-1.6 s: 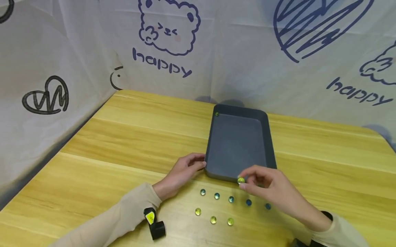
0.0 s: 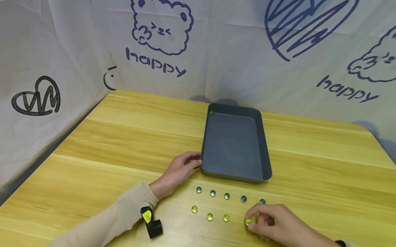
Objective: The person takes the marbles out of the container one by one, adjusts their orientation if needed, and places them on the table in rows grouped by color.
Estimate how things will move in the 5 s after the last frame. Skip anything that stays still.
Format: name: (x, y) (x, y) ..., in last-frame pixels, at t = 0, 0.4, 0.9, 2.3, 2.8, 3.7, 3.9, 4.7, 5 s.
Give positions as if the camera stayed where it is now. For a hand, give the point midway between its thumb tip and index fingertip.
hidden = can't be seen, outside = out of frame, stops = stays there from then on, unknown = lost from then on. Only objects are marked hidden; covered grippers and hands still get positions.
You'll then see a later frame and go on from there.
right hand: (243, 218) (240, 216) (239, 215) (239, 215) (240, 213) (254, 193) (260, 172) (253, 137) (250, 128)

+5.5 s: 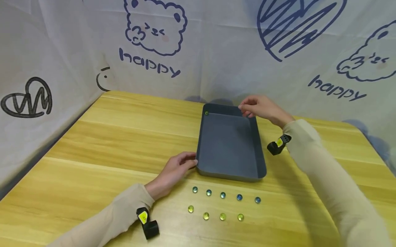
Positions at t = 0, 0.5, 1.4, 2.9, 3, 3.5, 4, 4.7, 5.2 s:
yellow glass marble: (207, 113) (207, 113) (207, 113) (205, 118) (205, 117) (208, 112) (216, 100) (210, 101) (211, 112)
right hand: (236, 109) (219, 107) (206, 111) (203, 117) (203, 116) (206, 112) (213, 102) (208, 104) (210, 113)

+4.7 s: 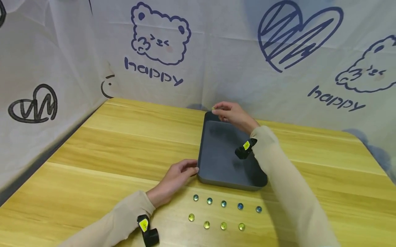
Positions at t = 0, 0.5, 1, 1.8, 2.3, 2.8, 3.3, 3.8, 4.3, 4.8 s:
yellow glass marble: (213, 109) (214, 119) (219, 124) (224, 130) (233, 145) (245, 161) (255, 178) (260, 202) (268, 220) (265, 225)
right hand: (210, 112) (212, 120) (215, 125) (220, 132) (229, 145) (240, 162) (248, 176) (254, 199) (261, 215) (259, 220)

